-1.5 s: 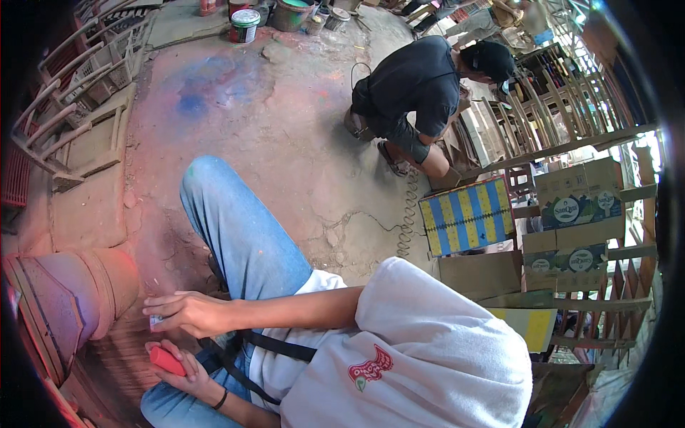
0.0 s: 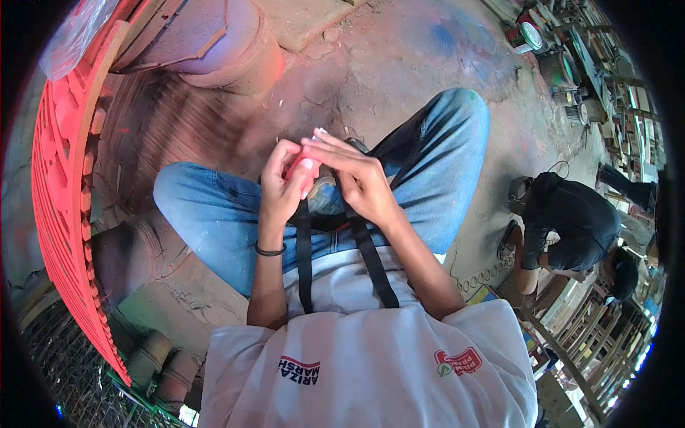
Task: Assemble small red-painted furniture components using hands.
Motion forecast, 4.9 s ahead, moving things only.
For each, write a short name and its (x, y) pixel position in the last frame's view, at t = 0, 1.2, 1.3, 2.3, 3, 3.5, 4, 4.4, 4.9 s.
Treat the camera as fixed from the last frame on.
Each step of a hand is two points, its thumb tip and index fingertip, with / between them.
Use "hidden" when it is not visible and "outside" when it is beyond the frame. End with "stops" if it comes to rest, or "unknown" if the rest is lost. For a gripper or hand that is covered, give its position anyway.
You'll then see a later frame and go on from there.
red wooden cylinder: (303, 171) (298, 166) (299, 165) (295, 154) (308, 163) (302, 165) (308, 169) (299, 163) (296, 156)
left hand: (308, 159)/(303, 158) (294, 154)/(299, 154) (294, 154)/(298, 155) (275, 141)/(291, 130) (323, 166)/(314, 148) (320, 166)/(308, 148) (324, 171)/(314, 150) (312, 163)/(302, 146) (310, 152)/(294, 136)
right hand: (343, 171)/(310, 149) (349, 165)/(317, 143) (345, 167)/(312, 147) (304, 178)/(312, 150) (345, 162)/(324, 136) (345, 164)/(317, 155) (353, 168)/(316, 147) (341, 170)/(311, 146) (338, 169)/(314, 138)

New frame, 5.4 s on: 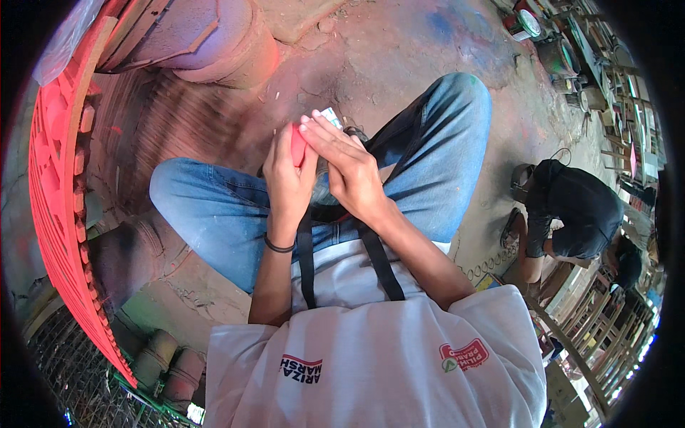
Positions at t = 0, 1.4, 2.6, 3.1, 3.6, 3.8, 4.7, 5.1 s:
small folded sandpaper piece: (330, 118) (329, 120) (329, 119) (331, 111) (340, 107) (335, 108) stops
left hand: (312, 142)/(294, 121) (316, 143)/(308, 123) (307, 147)/(298, 128) (306, 148)/(309, 137) (312, 153)/(304, 132) (309, 150)/(299, 126) (294, 145)/(294, 130) (293, 144)/(298, 131)
right hand: (332, 157)/(306, 130) (346, 154)/(315, 128) (348, 156)/(317, 132) (347, 151)/(314, 127) (352, 149)/(321, 124) (351, 149)/(317, 126) stops

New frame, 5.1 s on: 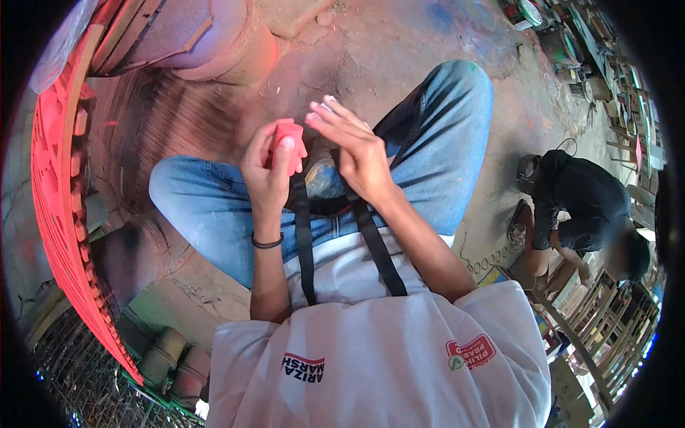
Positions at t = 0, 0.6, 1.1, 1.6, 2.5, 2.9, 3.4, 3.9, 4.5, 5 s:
red wooden cylinder: (287, 143) (286, 149) (257, 162) (40, 246) (57, 120) (54, 124) hidden hidden hidden hidden
small folded sandpaper piece: (330, 102) (314, 114) (335, 68) (352, 34) (359, 43) (357, 39) (355, 32) (350, 31) (355, 32) (360, 33)
left hand: (288, 135)/(293, 123) (282, 138)/(283, 125) (230, 148)/(247, 140) unknown
right hand: (342, 141)/(306, 114) (342, 145)/(304, 119) (359, 120)/(321, 94) (374, 48)/(345, 32) (377, 54)/(351, 43) (374, 50)/(349, 38) (375, 49)/(349, 30) (376, 55)/(357, 31) (343, 47)/(326, 20) (372, 52)/(347, 29)

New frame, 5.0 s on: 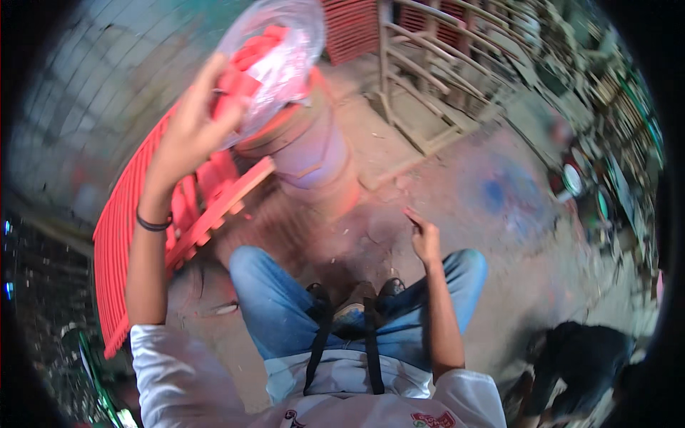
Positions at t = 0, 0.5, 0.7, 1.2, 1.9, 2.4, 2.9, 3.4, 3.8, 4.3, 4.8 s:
red wooden cylinder: (232, 94) (212, 277) (250, 328) (265, 311) (355, 285) (354, 281) (350, 279) (340, 283) (342, 281) (352, 283) (356, 280)
small folded sandpaper piece: (412, 216) (413, 215) (410, 217) (350, 248) (348, 269) (355, 261) (357, 262) (347, 265) (348, 263) (356, 265) (353, 263)
left hand: (240, 103)/(235, 81) (226, 294)/(218, 235) (248, 338)/(250, 283) (279, 321)/(266, 281) (168, 317)/(196, 286) (286, 326)/(263, 328) (273, 291)/(278, 295) (258, 309)/(245, 281) (266, 291)/(259, 280) (251, 291)/(252, 288) (243, 291)/(248, 287)
right hand: (417, 233)/(404, 211) (421, 230)/(407, 211) (419, 231)/(404, 213) (364, 270)/(350, 262) (357, 277)/(349, 271) (356, 278)/(351, 272) (347, 272)/(343, 270) (338, 275)/(336, 273) (340, 274)/(340, 272) (353, 277)/(351, 277) (357, 270)/(355, 267)

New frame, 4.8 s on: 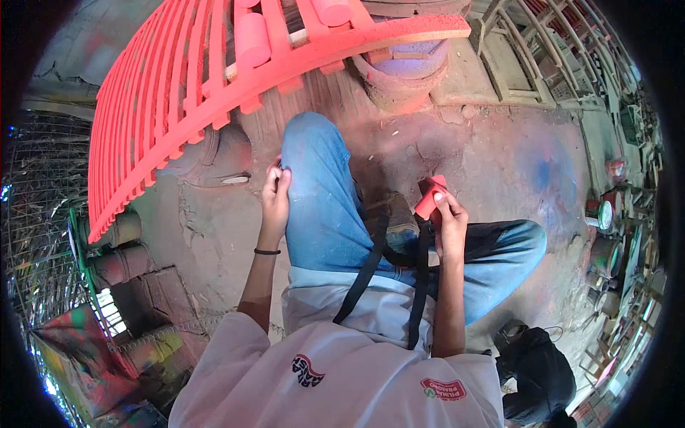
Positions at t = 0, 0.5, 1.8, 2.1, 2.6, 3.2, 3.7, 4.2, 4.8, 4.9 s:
left hand: (285, 169)/(291, 165) (278, 219)/(322, 216) outside (200, 427)/(225, 418) (208, 415)/(240, 409) (207, 415)/(247, 412) outside/(246, 427) (178, 393)/(249, 421) (336, 222)/(352, 220) (325, 204)/(332, 193)

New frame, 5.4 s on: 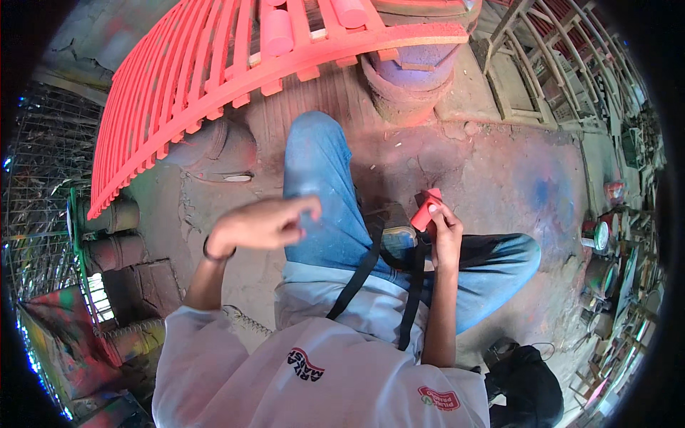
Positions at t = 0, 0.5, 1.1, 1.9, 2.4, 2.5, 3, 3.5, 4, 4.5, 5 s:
red wooden cylinder: (425, 215) (425, 209) (424, 210) (424, 209) (424, 209) (424, 210) (424, 204) (440, 184) (430, 196) (413, 184) (413, 186)
small folded sandpaper piece: (430, 196) (431, 196) (428, 196) (428, 197) (427, 197) (428, 198) (428, 192) (453, 163) (453, 177) (449, 182) (446, 182)
left hand: (299, 240)/(312, 223) (327, 338)/(336, 333) (321, 322)/(333, 322) (314, 324)/(328, 322) (314, 321)/(330, 318) (316, 320)/(332, 317) (312, 308)/(323, 310) (432, 185)/(437, 176) (430, 194)/(438, 184) (423, 192)/(427, 178) (424, 195)/(428, 180)
right hand: (430, 206)/(426, 202) (434, 202)/(426, 197) (434, 200)/(425, 201) (433, 201)/(424, 201) (433, 202)/(424, 198) (433, 203)/(425, 199) (436, 197)/(427, 195) (438, 190)/(445, 172) (437, 203)/(448, 178) (442, 210)/(436, 183) (439, 213)/(433, 184)

